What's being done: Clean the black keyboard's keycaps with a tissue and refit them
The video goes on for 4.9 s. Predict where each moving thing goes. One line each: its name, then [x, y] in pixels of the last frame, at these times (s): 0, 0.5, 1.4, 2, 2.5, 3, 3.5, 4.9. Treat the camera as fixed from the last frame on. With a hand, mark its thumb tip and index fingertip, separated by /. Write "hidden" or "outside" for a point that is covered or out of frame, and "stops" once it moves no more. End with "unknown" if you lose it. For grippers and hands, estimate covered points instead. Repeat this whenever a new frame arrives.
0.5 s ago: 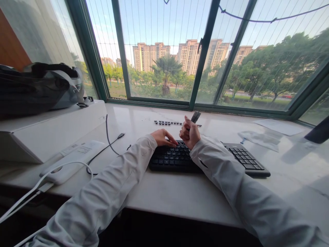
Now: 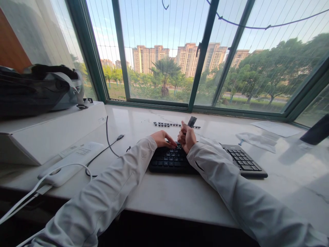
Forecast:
black keycap puller: [189, 128] [191, 129] [186, 127] [187, 128] [186, 130] [190, 131] [248, 140] [268, 164]
white tissue: [210, 143] [210, 143] [210, 143] [210, 143] [210, 143] [210, 143] [210, 143] [192, 138]
black keycap: hidden hidden hidden hidden hidden [176, 144] [174, 133] [179, 135]
right hand: [183, 120]/[186, 132] [186, 120]/[187, 134] [181, 119]/[183, 132] [182, 120]/[183, 133] [178, 123]/[183, 135] [179, 127]/[185, 138] [239, 141]/[246, 146] [191, 131]/[191, 133]

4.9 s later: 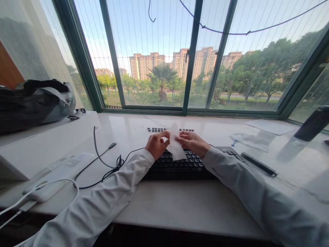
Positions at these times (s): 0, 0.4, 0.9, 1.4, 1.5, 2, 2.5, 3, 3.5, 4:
white tissue: [175, 144] [174, 141] [184, 138] [188, 142] [188, 142] [188, 142] [186, 142] [189, 139] [183, 139] [183, 139]
black keycap: [169, 140] [171, 140] [174, 140] [168, 149] [168, 150] [170, 151] [170, 152] [169, 154] hidden hidden
left hand: [172, 138]/[173, 137] [171, 138]/[171, 136] [176, 143]/[172, 139] [171, 150]/[167, 148] [171, 151]/[167, 149] [172, 151]/[167, 150] [173, 152]/[168, 152] [172, 154]/[163, 147] [167, 141]/[165, 137] [171, 143]/[169, 144]
right hand: [177, 136]/[179, 138] [174, 134]/[170, 136] [186, 132]/[184, 134] [194, 136]/[192, 138] [194, 137]/[192, 138] [193, 138]/[192, 138] [193, 138]/[192, 139] [195, 132]/[194, 134] [228, 141]/[234, 137] unknown

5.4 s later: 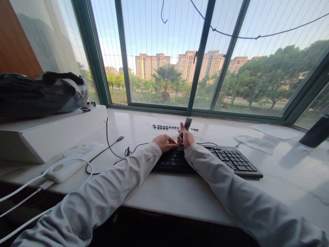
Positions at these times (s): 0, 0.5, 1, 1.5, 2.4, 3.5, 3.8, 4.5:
black keycap puller: [186, 129] [189, 130] [189, 130] [188, 130] [188, 130] [253, 150] [274, 157] [274, 157]
black keycap: hidden hidden hidden hidden [179, 146] [175, 140] [174, 136] [180, 139]
left hand: [177, 146]/[177, 145] [179, 148]/[177, 145] [179, 148]/[177, 146] [178, 147]/[177, 147] [179, 147]/[176, 145] [178, 136]/[176, 137] [176, 134]/[174, 135] [180, 140]/[178, 140]

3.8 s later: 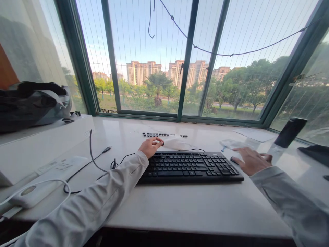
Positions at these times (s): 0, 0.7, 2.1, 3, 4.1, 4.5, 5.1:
black keycap: [162, 144] [168, 147] [167, 155] [167, 154] [167, 154] [168, 154] hidden
left hand: [163, 142]/[163, 143] [168, 148]/[166, 148] [168, 155]/[167, 154] [167, 155]/[169, 155] [167, 156]/[167, 156] [167, 156]/[167, 156] [168, 161]/[167, 161]
right hand: [225, 154]/[223, 149] [177, 151]/[168, 142] [168, 157]/[168, 155] [168, 156]/[168, 155] [168, 156]/[168, 156] [169, 156]/[169, 157] [171, 160]/[173, 162]

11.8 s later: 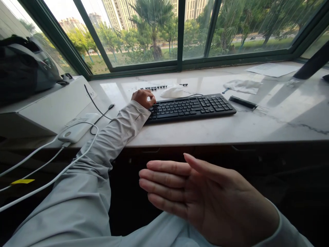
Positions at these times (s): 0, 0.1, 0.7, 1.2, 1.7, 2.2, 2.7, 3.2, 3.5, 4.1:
white tissue: [175, 93] [175, 93] [175, 93] [175, 93] [175, 93] [175, 93] [175, 93] [175, 93] [167, 97] [168, 87]
black keycap: hidden hidden hidden hidden hidden [160, 80] [162, 66] [161, 67] [160, 84] [166, 87]
white cable with yellow tag: [77, 159] [77, 159] [77, 159] [77, 159] [77, 159] [77, 159] [127, 154] outside stops
left hand: [155, 99]/[155, 102] [152, 97]/[152, 100] [151, 90]/[151, 90] [156, 90]/[155, 91] [159, 86]/[159, 88] [162, 81]/[163, 81] [164, 63]/[161, 66] [161, 69]/[160, 69] [159, 84]/[159, 84] [167, 88]/[168, 88]
right hand: [183, 157]/[150, 167] [189, 167]/[169, 150] [197, 99]/[190, 99] [176, 91]/[172, 92] [173, 86]/[171, 86] [161, 78]/[160, 83] [134, 158]/[123, 160] [161, 64]/[156, 68] [170, 94]/[171, 95] [167, 83]/[166, 88]

